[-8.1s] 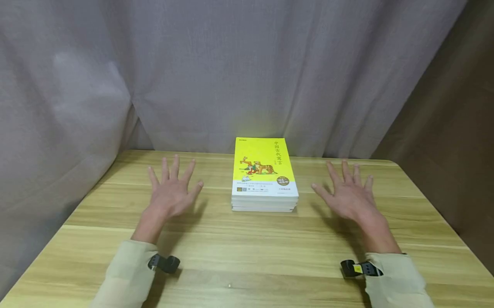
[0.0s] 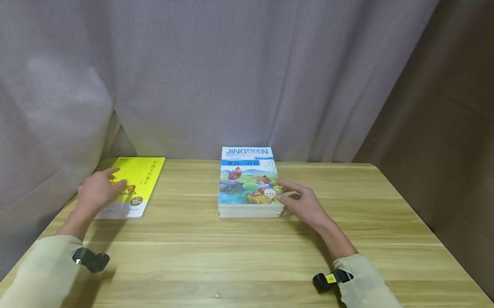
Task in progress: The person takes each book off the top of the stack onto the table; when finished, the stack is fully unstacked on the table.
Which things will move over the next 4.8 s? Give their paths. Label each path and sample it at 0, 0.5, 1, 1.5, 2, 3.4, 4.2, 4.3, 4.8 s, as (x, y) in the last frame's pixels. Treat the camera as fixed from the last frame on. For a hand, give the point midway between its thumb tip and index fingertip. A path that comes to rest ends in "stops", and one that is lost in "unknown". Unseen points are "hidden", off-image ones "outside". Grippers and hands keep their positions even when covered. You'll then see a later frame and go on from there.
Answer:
blue and white JINGDIAN book: (249, 175) (249, 175) (249, 175) (249, 175) (248, 176) (235, 184) (227, 182) (224, 179) (203, 163)
left hand: (131, 174) (179, 167) (220, 173) (237, 175) (236, 177) (219, 181) (210, 177) (207, 175) (185, 158)

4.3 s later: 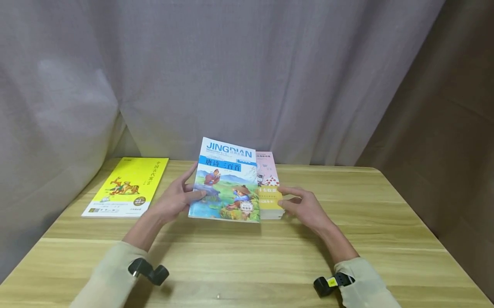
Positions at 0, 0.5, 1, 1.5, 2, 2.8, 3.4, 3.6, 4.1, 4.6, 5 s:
blue and white JINGDIAN book: (226, 181) (205, 164) (181, 161) (185, 187) (191, 190) (192, 188) (192, 188) (191, 183) stops
pale pink and yellow Alice book: (267, 181) (267, 181) (267, 181) (267, 181) (267, 181) (267, 181) (267, 181) (267, 181) (267, 181) (249, 180) (252, 183)
left hand: (210, 176) (188, 159) (164, 156) (174, 178) (180, 185) (180, 185) (176, 187) (175, 185) (204, 184) (227, 190) (235, 192)

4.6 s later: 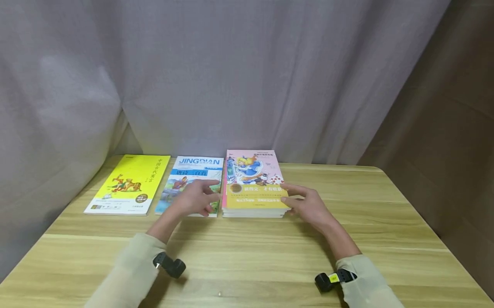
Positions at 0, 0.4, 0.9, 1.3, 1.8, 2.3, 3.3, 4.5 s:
pale pink and yellow Alice book: (255, 179) (259, 183) (262, 186) (264, 187) (268, 184) (279, 177) (321, 178) (310, 186)
right hand: (289, 191) (292, 196) (291, 195) (292, 191) (297, 187) (308, 179) (348, 178) (336, 189)

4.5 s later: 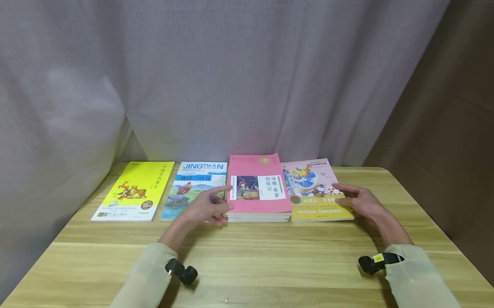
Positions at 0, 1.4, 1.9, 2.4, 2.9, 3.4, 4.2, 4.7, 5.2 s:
pink Tom Sawyer book: (258, 184) (258, 184) (258, 184) (258, 184) (259, 185) (268, 191) (272, 191) (287, 191) (317, 188)
right hand: (341, 191) (309, 177) (289, 189) (286, 192) (289, 191) (295, 197) (298, 189) (315, 186) (343, 181)

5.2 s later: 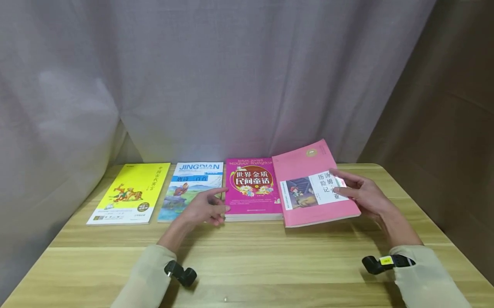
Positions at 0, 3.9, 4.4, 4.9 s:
pink Tom Sawyer book: (313, 186) hidden hidden (364, 190)

